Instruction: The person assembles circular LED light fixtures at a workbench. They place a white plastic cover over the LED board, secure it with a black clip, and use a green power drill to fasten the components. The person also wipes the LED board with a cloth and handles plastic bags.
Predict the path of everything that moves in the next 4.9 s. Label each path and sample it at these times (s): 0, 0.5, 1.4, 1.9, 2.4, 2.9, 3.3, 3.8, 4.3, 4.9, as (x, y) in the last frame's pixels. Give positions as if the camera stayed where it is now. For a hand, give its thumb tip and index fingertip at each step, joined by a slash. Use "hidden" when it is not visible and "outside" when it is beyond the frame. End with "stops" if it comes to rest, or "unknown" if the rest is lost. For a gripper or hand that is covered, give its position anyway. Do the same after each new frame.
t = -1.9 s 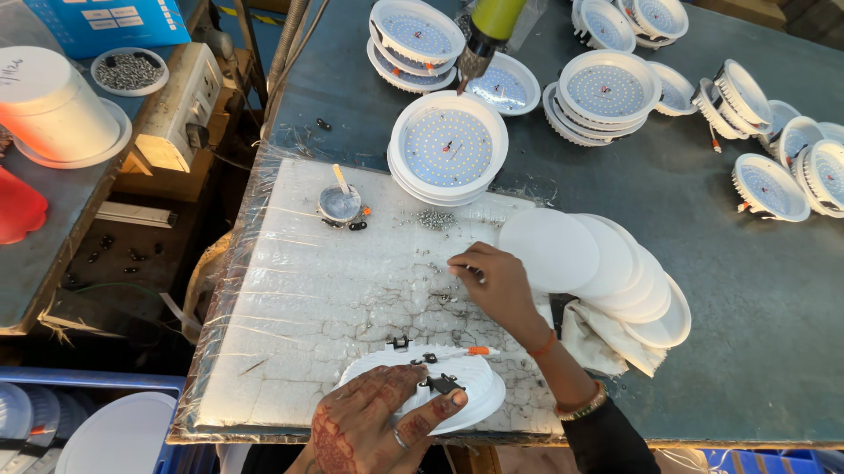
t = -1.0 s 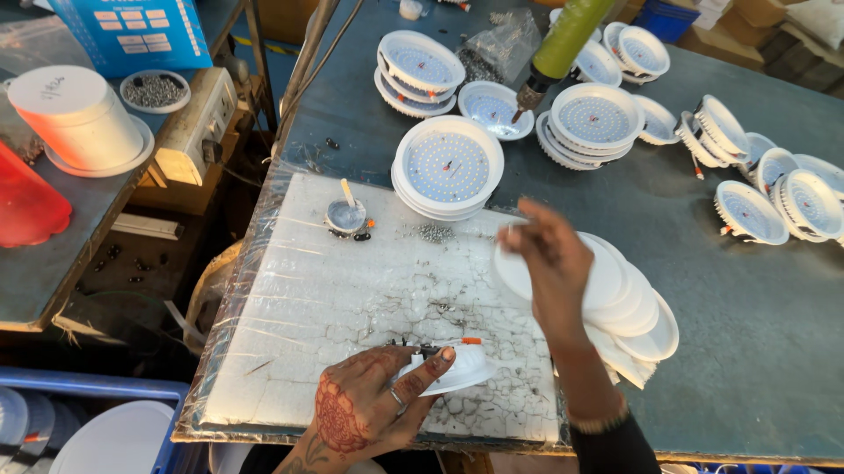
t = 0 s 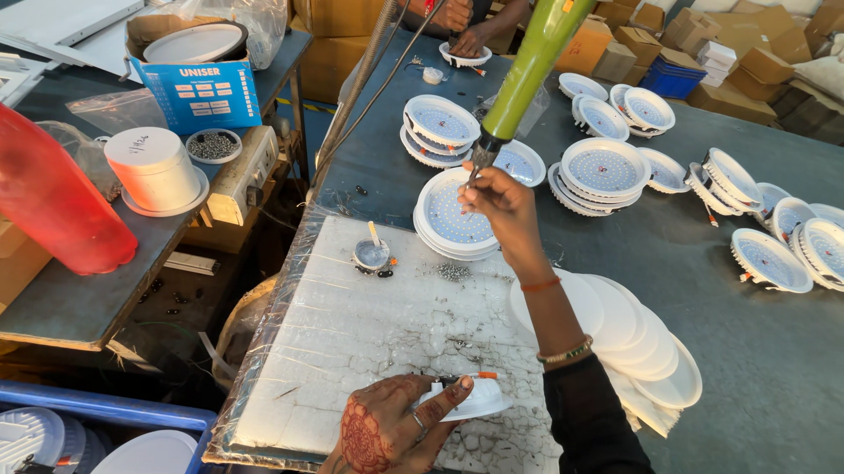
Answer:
green power drill: (526, 72) (546, 94) (553, 87) (566, 70) (572, 51) (652, 129) (673, 328) (661, 335) (641, 382) (683, 361)
small metal screw: (468, 187) (463, 234) (467, 227) (495, 191) hidden hidden hidden hidden hidden hidden
left hand: (456, 428)/(466, 381) (457, 427)/(468, 383) (456, 426)/(466, 381) (457, 425)/(464, 380) (462, 426)/(470, 377) (459, 409)/(466, 363) (456, 417)/(471, 375) (454, 414)/(474, 375) (462, 413)/(483, 378) (464, 416)/(483, 382)
right hand: (468, 192)/(464, 174) (468, 238)/(460, 221) (473, 234)/(467, 222) (496, 202)/(504, 172) (604, 37)/(565, 38) (738, 147)/(596, 161) (842, 349)/(629, 315) (825, 366)/(644, 333) (683, 405)/(608, 366) (774, 387)/(616, 356)

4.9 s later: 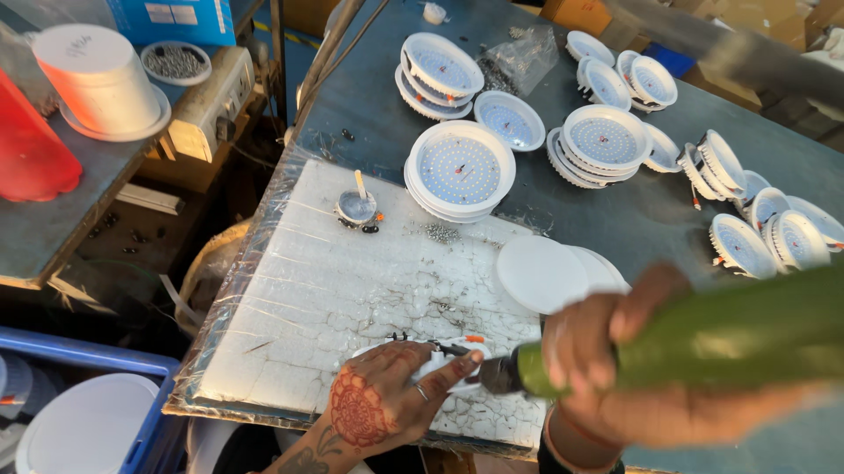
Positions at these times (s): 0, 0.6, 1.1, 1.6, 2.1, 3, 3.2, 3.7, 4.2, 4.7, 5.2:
round white LED light fixture with black clips: (438, 367) (373, 331) (397, 356) (404, 372) (401, 388) (391, 397) (391, 396) (403, 388) (404, 385) (408, 379) (411, 377)
green power drill: (692, 345) (606, 93) stops
small metal screw: hidden hidden hidden hidden hidden hidden hidden hidden hidden (443, 240) (492, 183)
left hand: (446, 378)/(471, 347) (324, 333)/(280, 274) (401, 379)/(405, 315) (413, 400)/(417, 333) (415, 398)/(420, 344) (405, 423)/(428, 394) (408, 425)/(428, 390) (415, 424)/(434, 386) (415, 422)/(436, 383) (421, 419)/(437, 375) (424, 414)/(435, 368)
right hand: (796, 382)/(627, 336) (410, 373)/(421, 327) (426, 371)/(422, 321) (426, 404)/(433, 344) (442, 384)/(428, 362) (434, 402)/(420, 391) (440, 388)/(424, 390) (443, 259)/(439, 254) (432, 261)/(432, 257) (440, 240)/(445, 239) (493, 188)/(495, 172)

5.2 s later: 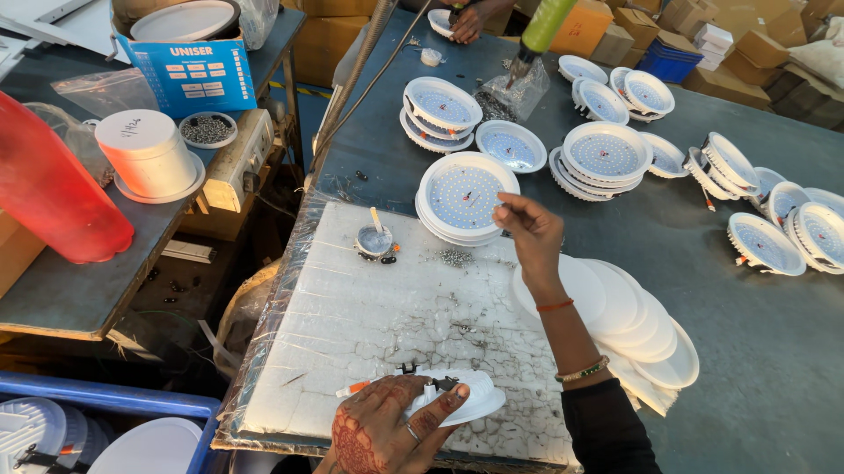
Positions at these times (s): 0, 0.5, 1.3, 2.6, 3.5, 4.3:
round white LED light fixture with black clips: (440, 398) (444, 398) (441, 403) (442, 401) (436, 388) (427, 378)
green power drill: (543, 29) (615, 71) (598, 99) (576, 42) (661, 313) (648, 382)
small metal screw: (500, 205) (530, 188) (499, 258) hidden hidden hidden
left hand: (456, 434)/(462, 387) (453, 429)/(463, 386) (452, 432)/(459, 389) (461, 426)/(462, 380) (463, 416)/(468, 372) (473, 405)/(485, 370)
right hand: (501, 210)/(501, 195) (526, 192)/(535, 167) (503, 264)/(490, 240) (617, 8)/(565, 7) (817, 321)/(660, 304) (696, 415)/(616, 393)

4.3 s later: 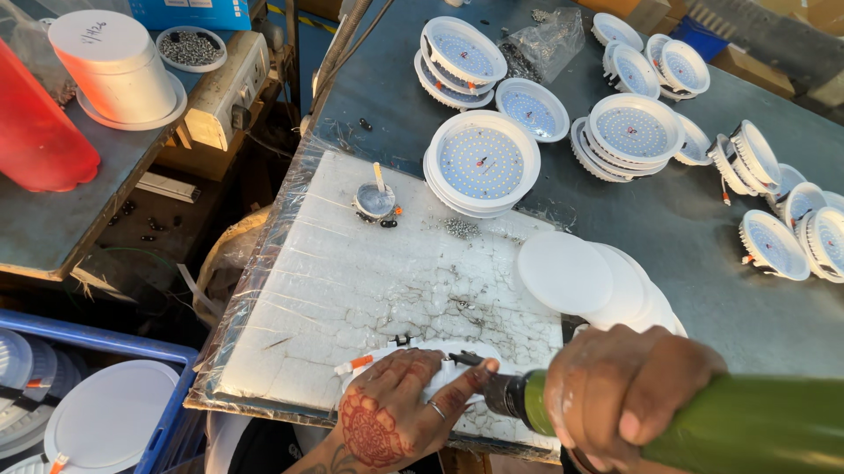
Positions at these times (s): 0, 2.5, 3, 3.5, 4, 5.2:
round white LED light fixture with black clips: (429, 373) (142, 446) stops
green power drill: (699, 421) outside stops
round white LED light fixture with black clips: (483, 159) (483, 159) (497, 162) (500, 183) (402, 335) (424, 338)
white plastic cover disc: (566, 271) (566, 271) (566, 271) (566, 271) (566, 271) (548, 285)
left hand: (467, 391)/(486, 359) (296, 314)/(300, 273) (298, 310)/(302, 289) (300, 311)/(300, 289) (353, 312)/(342, 287) (362, 299)/(358, 276)

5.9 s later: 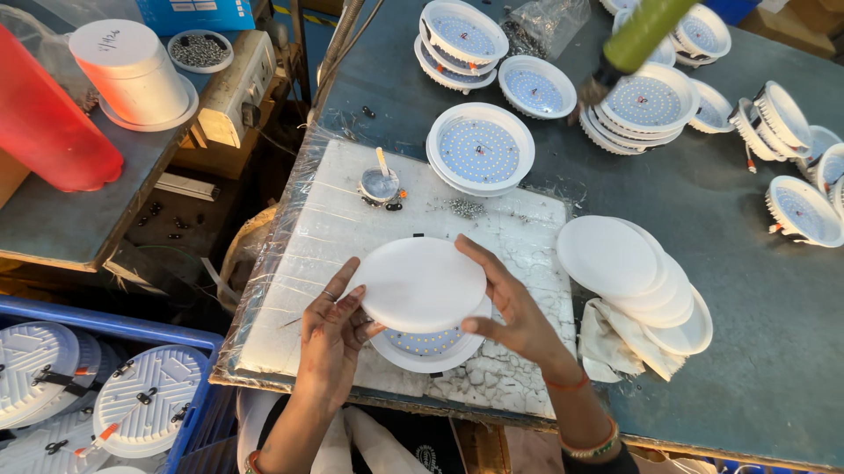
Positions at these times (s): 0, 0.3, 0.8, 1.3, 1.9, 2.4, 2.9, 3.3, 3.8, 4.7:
round white LED light fixture with black clips: (426, 323) (426, 323) (426, 323) (426, 323) (426, 323) (426, 323) (426, 323) (426, 323) (425, 305) (452, 327)
white plastic cover disc: (419, 283) (430, 307) (429, 298) (427, 300) (424, 302) (427, 303) (427, 304) (426, 305) (425, 305) (454, 342)
left hand: (357, 288)/(357, 262) (407, 343)/(372, 273) (415, 360)/(373, 289) (412, 364)/(373, 290) (412, 363)/(370, 295) (434, 361)/(393, 269) (432, 365)/(395, 272) (434, 369)/(410, 269) (404, 299)/(367, 270) (452, 361)/(438, 264)
right hand: (465, 326)/(461, 243) (473, 367)/(478, 253) (478, 354)/(461, 256) (472, 358)/(451, 273) (463, 359)/(449, 279) (462, 354)/(459, 265) (461, 357)/(456, 270) (448, 365)/(440, 271) (464, 286)/(469, 264) (478, 344)/(484, 306)

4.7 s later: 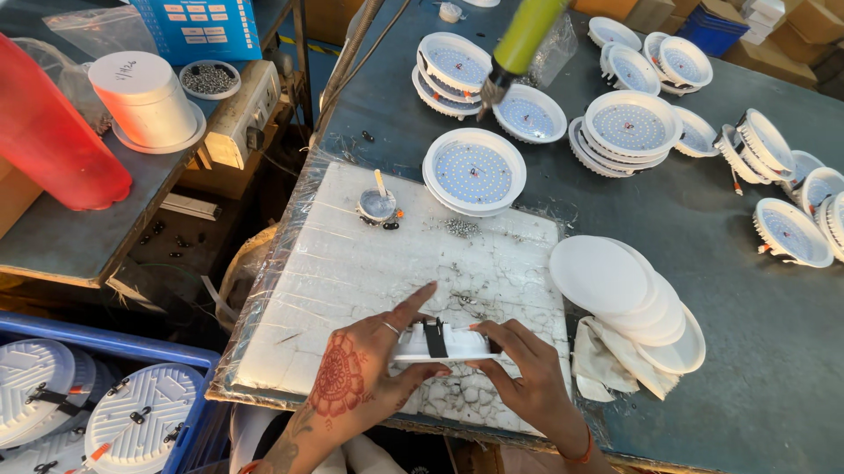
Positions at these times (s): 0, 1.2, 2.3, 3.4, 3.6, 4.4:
round white LED light fixture with black clips: (442, 342) (421, 378) (418, 373) (420, 380) (419, 378) (423, 384)
left hand: (444, 377)/(431, 282) (421, 399)/(443, 340) (422, 395)/(446, 361) (435, 414)/(457, 382) (436, 404)/(451, 378) (441, 420)/(456, 390)
right hand: (470, 362)/(477, 324) (463, 366)/(456, 373) (452, 366)/(447, 360) (431, 403)/(448, 359) (437, 400)/(446, 355) (419, 419)/(451, 362)

